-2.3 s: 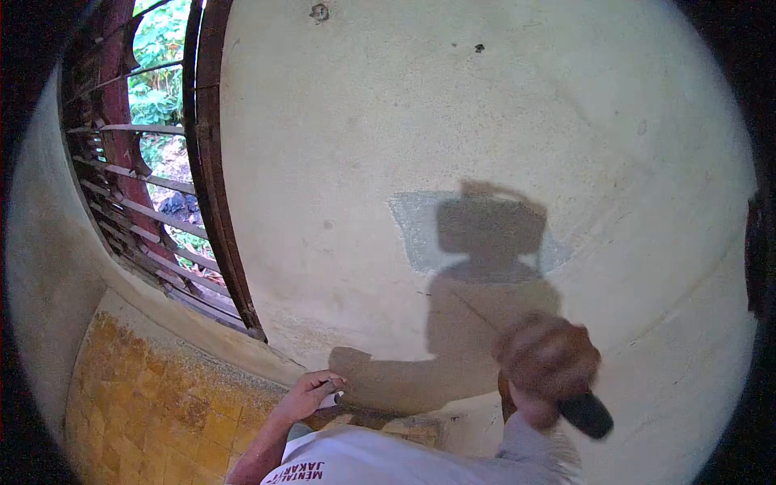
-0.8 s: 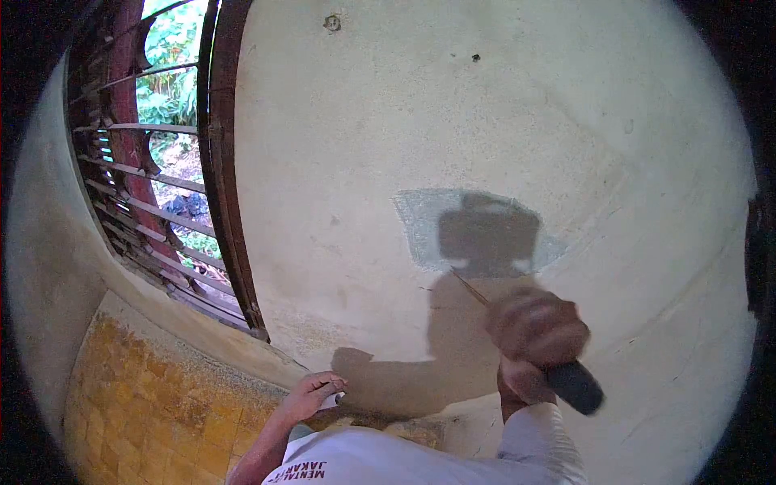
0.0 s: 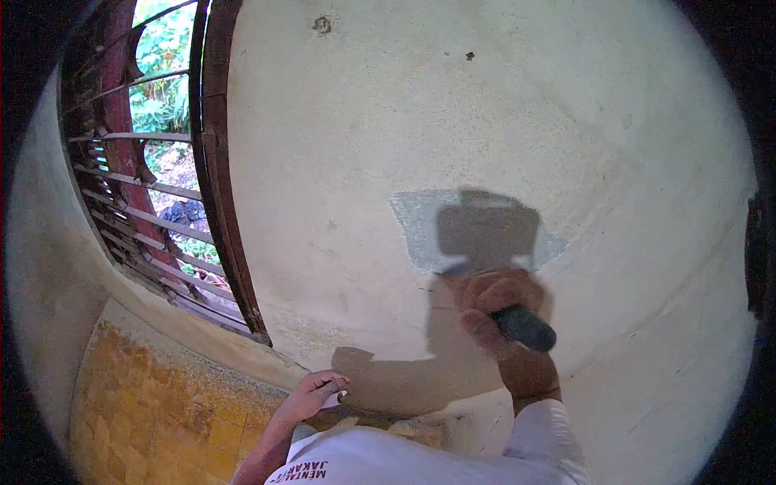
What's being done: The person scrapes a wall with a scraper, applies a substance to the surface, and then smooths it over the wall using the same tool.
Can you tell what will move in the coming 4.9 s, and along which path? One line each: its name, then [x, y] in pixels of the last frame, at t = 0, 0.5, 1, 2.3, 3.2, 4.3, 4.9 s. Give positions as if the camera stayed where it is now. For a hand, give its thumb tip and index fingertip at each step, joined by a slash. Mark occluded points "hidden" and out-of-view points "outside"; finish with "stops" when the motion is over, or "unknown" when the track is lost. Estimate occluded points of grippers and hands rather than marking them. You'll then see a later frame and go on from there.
metal scraper with black and yellow handle: [498, 306] [532, 352] [508, 322] [584, 365] [520, 316] [441, 323] [446, 392]
small scraper with dark ring-ended handle: [333, 395] [336, 398] [340, 401] [365, 412] [315, 333] [269, 298] [271, 303]
left hand: [341, 384]/[347, 387] [343, 386]/[350, 388] [348, 388]/[354, 390] [383, 404]/[382, 413] [329, 324]/[330, 334] [283, 292]/[309, 310] [285, 291]/[309, 309]
right hand: [472, 322]/[497, 318] [496, 384]/[513, 368] [481, 345]/[500, 339] [573, 407]/[576, 386] [515, 360]/[527, 350] [417, 315]/[426, 321] [447, 402]/[449, 392]

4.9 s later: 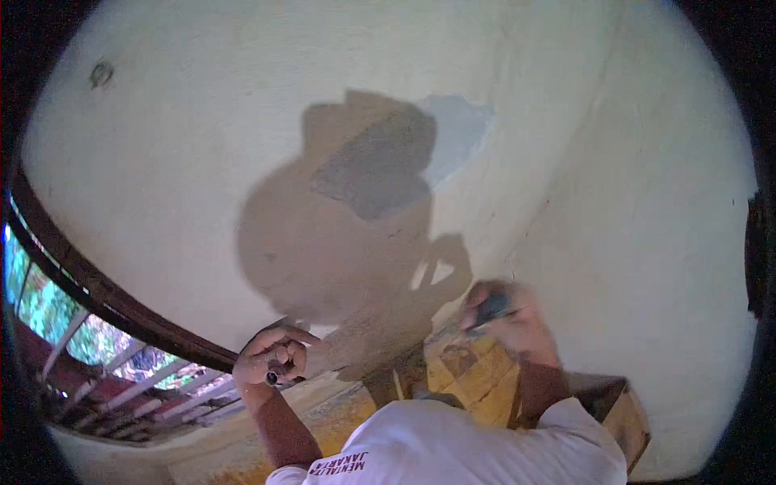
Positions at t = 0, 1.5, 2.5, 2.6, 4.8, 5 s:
metal scraper with black and yellow handle: [483, 312] [514, 210] [499, 226] [496, 217] [517, 196] [496, 210]
small scraper with dark ring-ended handle: [276, 369] [308, 332] stops
left hand: [277, 349]/[308, 340] [280, 327]/[308, 324] [284, 323]/[317, 323] stops
right hand: [492, 320]/[484, 309] [581, 273]/[557, 238] [539, 274]/[547, 255] [483, 241]/[509, 234] [508, 199]/[519, 201] [453, 205]/[472, 210]

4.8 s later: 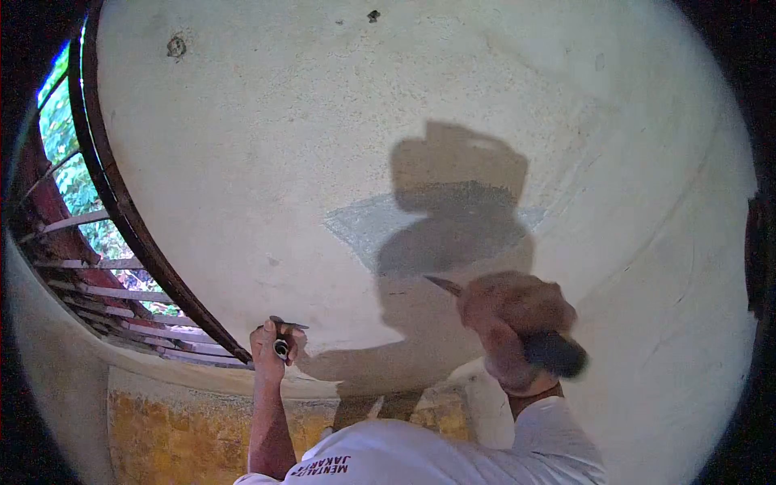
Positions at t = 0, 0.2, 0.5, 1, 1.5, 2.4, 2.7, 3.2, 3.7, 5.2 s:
metal scraper with black and yellow handle: [504, 324] [490, 322] [512, 345] [466, 316] [500, 347] [499, 324] [471, 294] [528, 331] [524, 335] [503, 312]
right hand: [489, 326]/[508, 329] [452, 299]/[468, 312] [496, 384]/[519, 380] [446, 317]/[471, 320] [512, 399]/[524, 372] [483, 338]/[517, 327] [439, 292]/[447, 296] [508, 336]/[520, 328] [480, 338]/[490, 337] [484, 316]/[501, 307]

